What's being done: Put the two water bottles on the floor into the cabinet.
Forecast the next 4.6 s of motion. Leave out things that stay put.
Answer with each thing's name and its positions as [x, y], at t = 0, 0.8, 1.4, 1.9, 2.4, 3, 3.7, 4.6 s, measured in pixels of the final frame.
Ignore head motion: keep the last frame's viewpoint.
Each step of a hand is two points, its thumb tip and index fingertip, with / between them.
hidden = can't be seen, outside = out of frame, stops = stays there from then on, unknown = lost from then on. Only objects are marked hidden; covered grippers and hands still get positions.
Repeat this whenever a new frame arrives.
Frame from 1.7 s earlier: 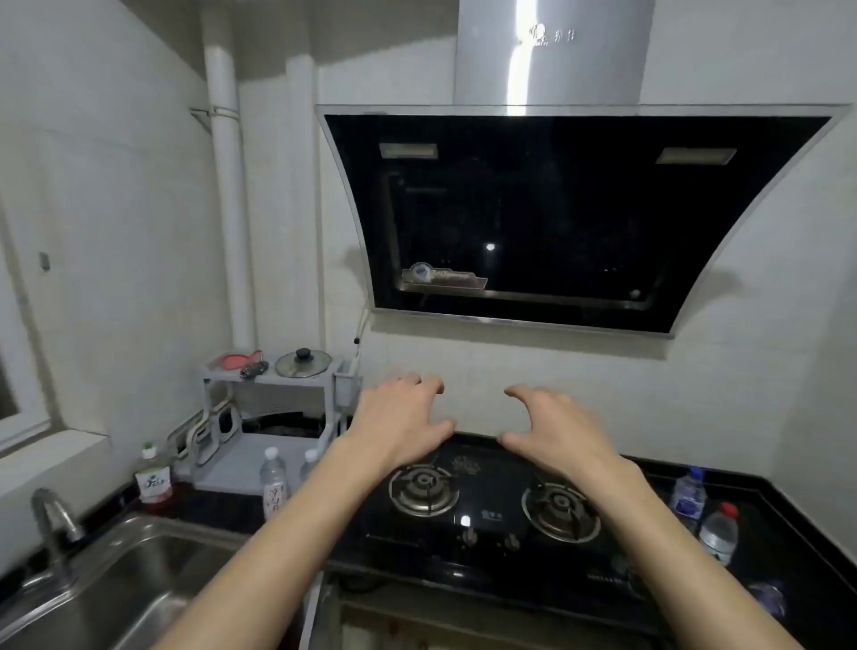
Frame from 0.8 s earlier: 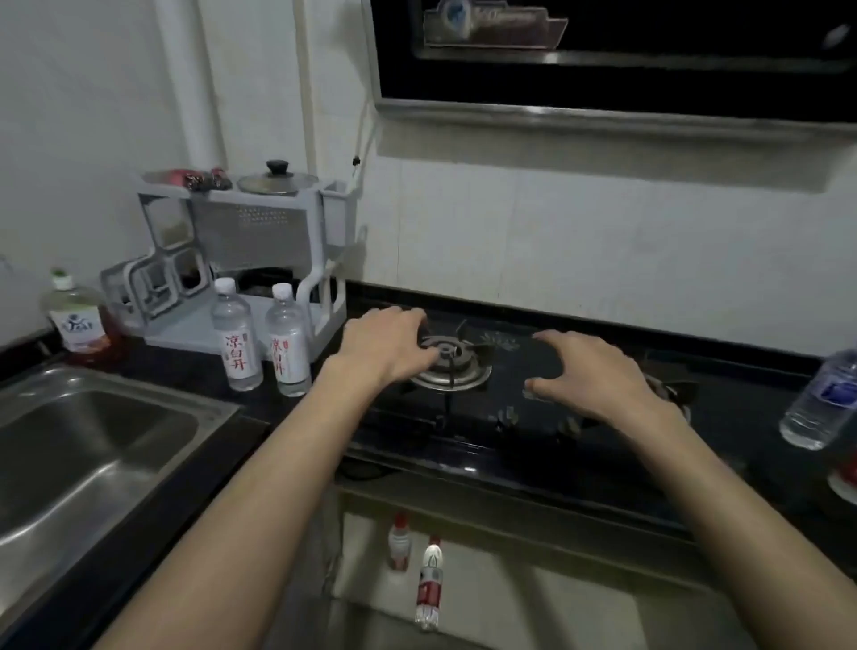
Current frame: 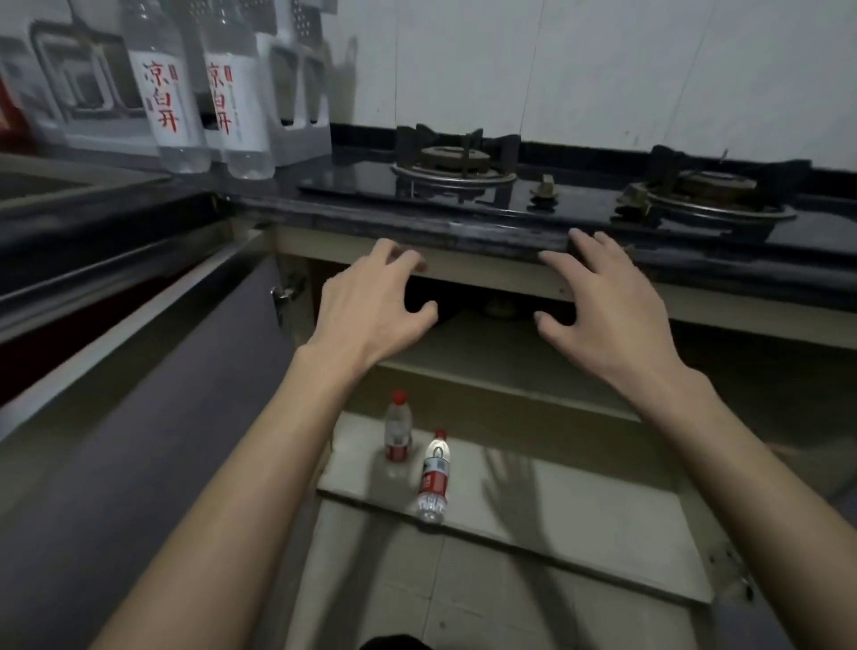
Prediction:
red-capped water bottle: [398, 430] [398, 430] [398, 429] [398, 428] [396, 419] [401, 407] stops
red-capped water bottle: [434, 478] [434, 478] [436, 482] [433, 486] [435, 434] [429, 411] stops
left hand: [435, 297]/[420, 264] [407, 423]/[399, 398] [406, 434]/[396, 408] [407, 433]/[399, 408] [408, 425]/[394, 404] [420, 413]/[398, 407] [402, 404]/[384, 384] [550, 462]/[526, 418]
right hand: [533, 312]/[546, 247] [460, 448]/[467, 417] [426, 456]/[448, 447] [418, 457]/[444, 454] [420, 429]/[444, 418] [411, 411]/[437, 408] [427, 415]/[455, 381] [660, 502]/[689, 455]

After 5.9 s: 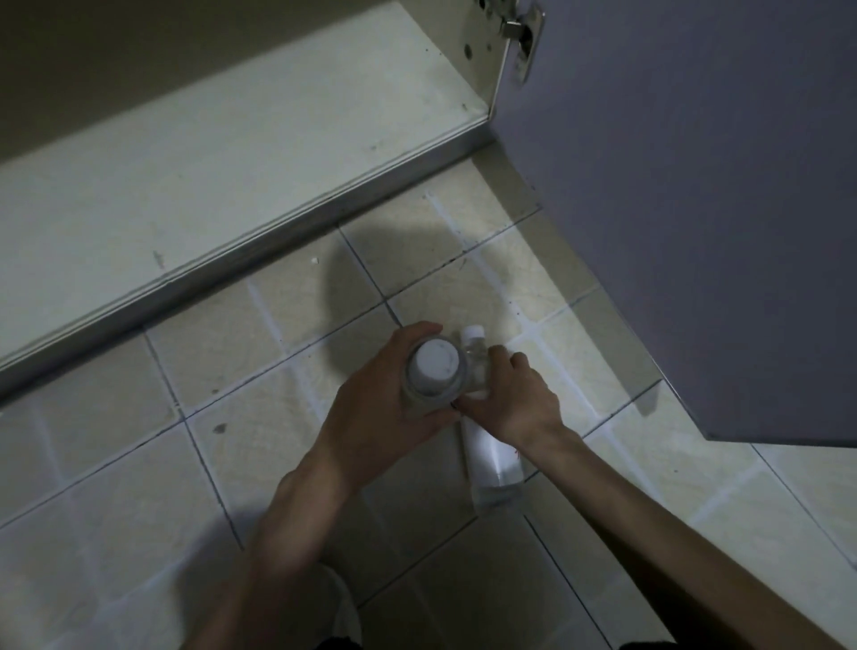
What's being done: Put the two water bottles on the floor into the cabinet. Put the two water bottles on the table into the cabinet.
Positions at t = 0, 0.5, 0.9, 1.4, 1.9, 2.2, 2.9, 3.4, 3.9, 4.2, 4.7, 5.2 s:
white-capped water bottle: [435, 379] [388, 360] [34, 352] outside outside outside outside stops
white-capped water bottle: [487, 422] [473, 392] [181, 260] outside outside outside outside outside outside outside hidden hidden
left hand: [460, 408]/[443, 331] [423, 389]/[390, 320] [146, 344]/[53, 270] outside outside outside outside unknown
right hand: [449, 397]/[487, 362] [440, 383]/[471, 343] [225, 283]/[204, 177] outside outside outside outside unknown

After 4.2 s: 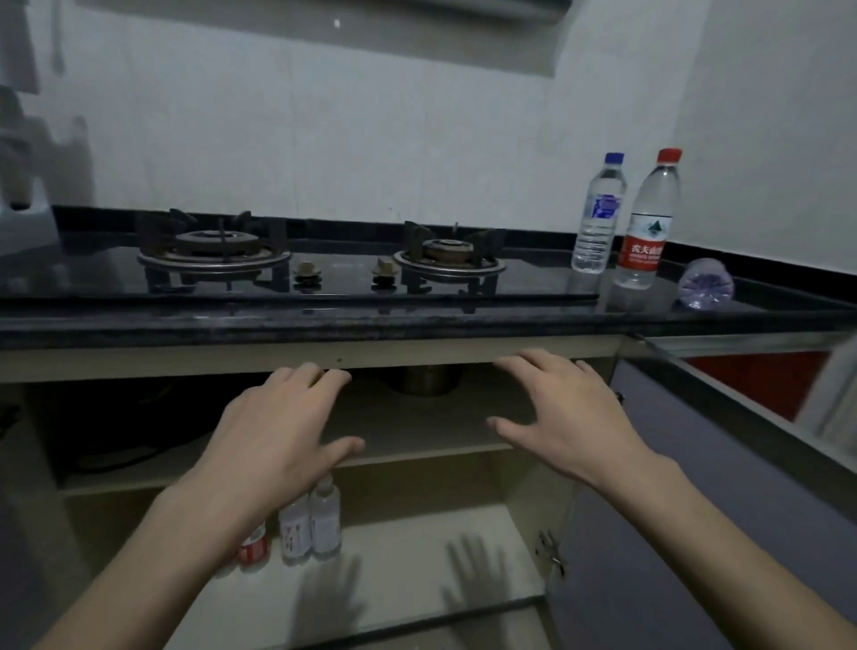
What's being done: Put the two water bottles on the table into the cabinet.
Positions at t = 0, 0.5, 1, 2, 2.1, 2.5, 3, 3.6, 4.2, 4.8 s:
red-capped water bottle: [648, 221] [648, 221] [648, 221] [651, 218] [650, 221] [652, 216] [642, 194] outside outside [373, 303]
purple-label water bottle: [706, 284] [706, 284] [706, 284] [695, 314] [694, 320] [690, 330] [690, 271] [571, 50] outside [481, 351]
left hand: [377, 428]/[361, 349] [554, 175]/[538, 147] outside [677, 213]/[652, 207] [676, 218]/[655, 209] [676, 212]/[657, 206] [655, 201]/[647, 173] outside outside [416, 306]/[369, 273]
right hand: [480, 411]/[490, 347] [624, 218]/[633, 201] [763, 29]/[771, 58] [680, 265]/[717, 285] [674, 271]/[716, 293] [669, 286]/[714, 302] [673, 241]/[698, 241] [556, 32]/[569, 19] outside [454, 354]/[468, 310]

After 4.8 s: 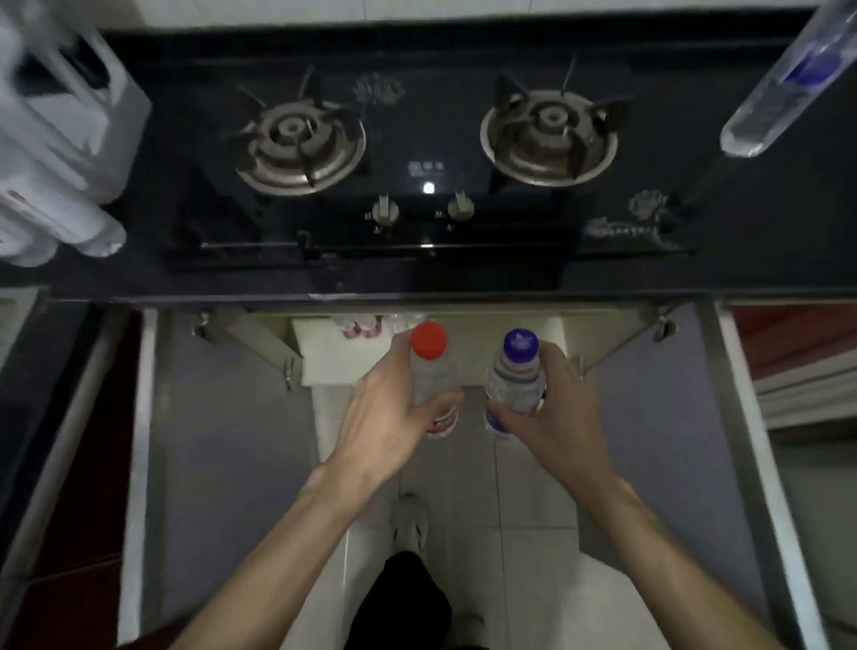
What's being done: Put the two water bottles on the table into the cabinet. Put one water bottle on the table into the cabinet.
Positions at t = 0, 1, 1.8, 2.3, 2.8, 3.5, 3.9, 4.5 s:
red-capped water bottle: [434, 381] [444, 336] [447, 314] [442, 327] stops
purple-label water bottle: [514, 385] [468, 333] [467, 318] [464, 326] stops
left hand: [463, 391]/[432, 349] [456, 336]/[442, 325] [456, 320]/[439, 321] [432, 344]/[421, 324] [415, 402]/[390, 369] [254, 409]/[178, 289] [356, 240]/[304, 141] [665, 6]/outside
right hand: [489, 403]/[511, 356] [461, 337]/[471, 321] [458, 323]/[472, 306] [474, 343]/[486, 319] [478, 393]/[491, 358] [693, 394]/[728, 234] [732, 267]/[764, 148] outside

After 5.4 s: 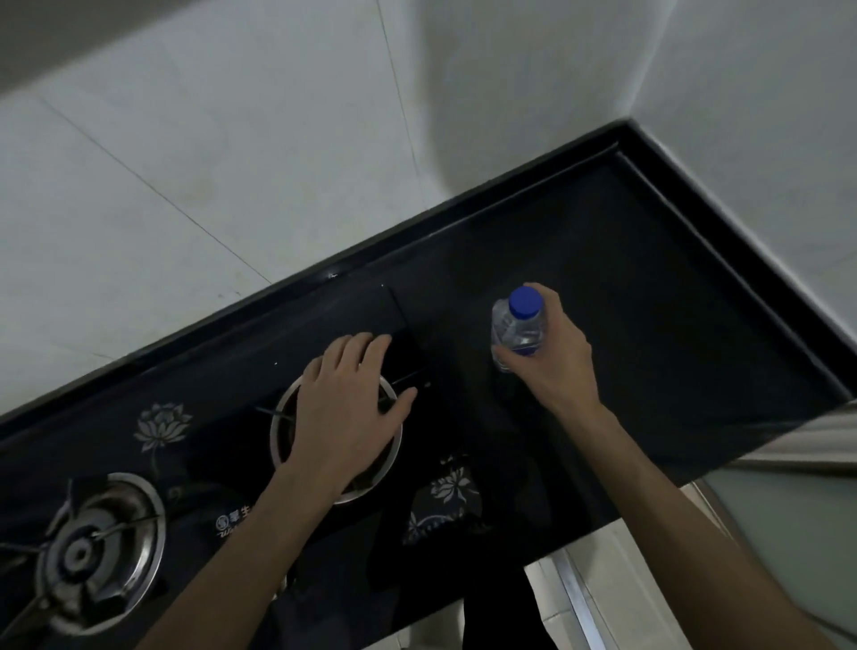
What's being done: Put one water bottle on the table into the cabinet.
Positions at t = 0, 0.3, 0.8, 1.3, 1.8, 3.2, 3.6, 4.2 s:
blue-capped water bottle: [517, 330] [516, 340] [417, 511] outside outside [409, 476] [406, 470] [403, 479]
left hand: [415, 384]/[385, 335] [399, 399]/[368, 351] [242, 610]/[202, 539] outside outside [371, 541]/[355, 524] [365, 536]/[350, 519] [364, 556]/[346, 538]
right hand: [496, 353]/[524, 290] [496, 363]/[517, 304] [388, 541]/[395, 483] outside outside [406, 483]/[406, 467] [401, 475]/[403, 464] [406, 493]/[415, 463]

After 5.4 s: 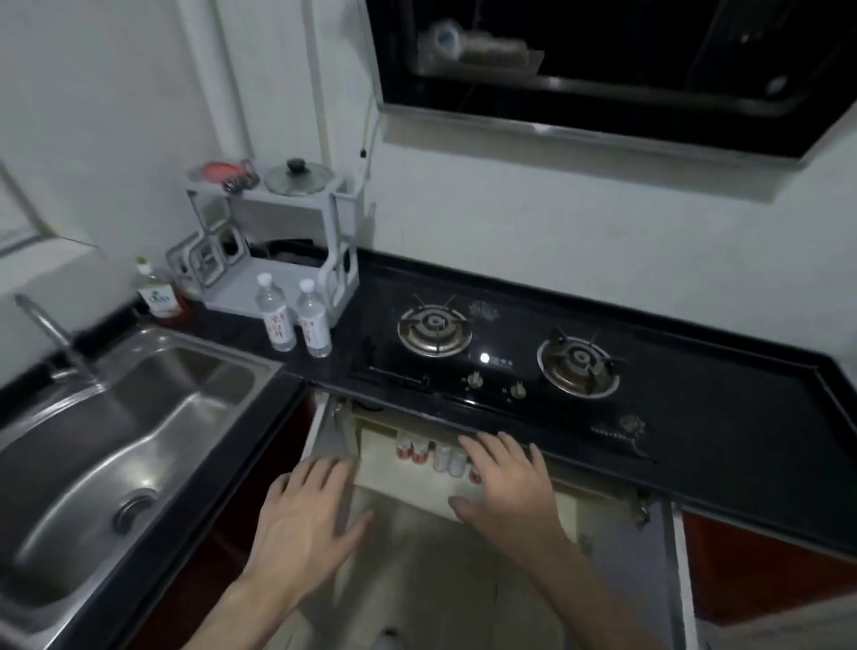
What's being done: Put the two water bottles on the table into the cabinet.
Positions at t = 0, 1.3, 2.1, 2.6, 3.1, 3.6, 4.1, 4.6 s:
white-capped water bottle: [274, 314] [274, 314] [273, 310] [283, 321] [328, 347] [377, 463] [386, 502] [390, 481]
white-capped water bottle: [312, 319] [312, 319] [313, 315] [332, 307] [388, 349] [444, 475] [432, 516] [425, 484]
left hand: [369, 516]/[347, 474] [261, 314]/[241, 302] [285, 313]/[269, 294] [295, 321]/[278, 300] [344, 349]/[330, 327] [392, 472]/[382, 445] [397, 508]/[388, 487] [397, 485]/[391, 469]
right hand: [449, 494]/[462, 436] [306, 320]/[319, 288] [301, 322]/[315, 300] [321, 312]/[332, 287] [374, 355]/[388, 331] [430, 476]/[443, 454] [420, 523]/[433, 497] [415, 489]/[426, 469]

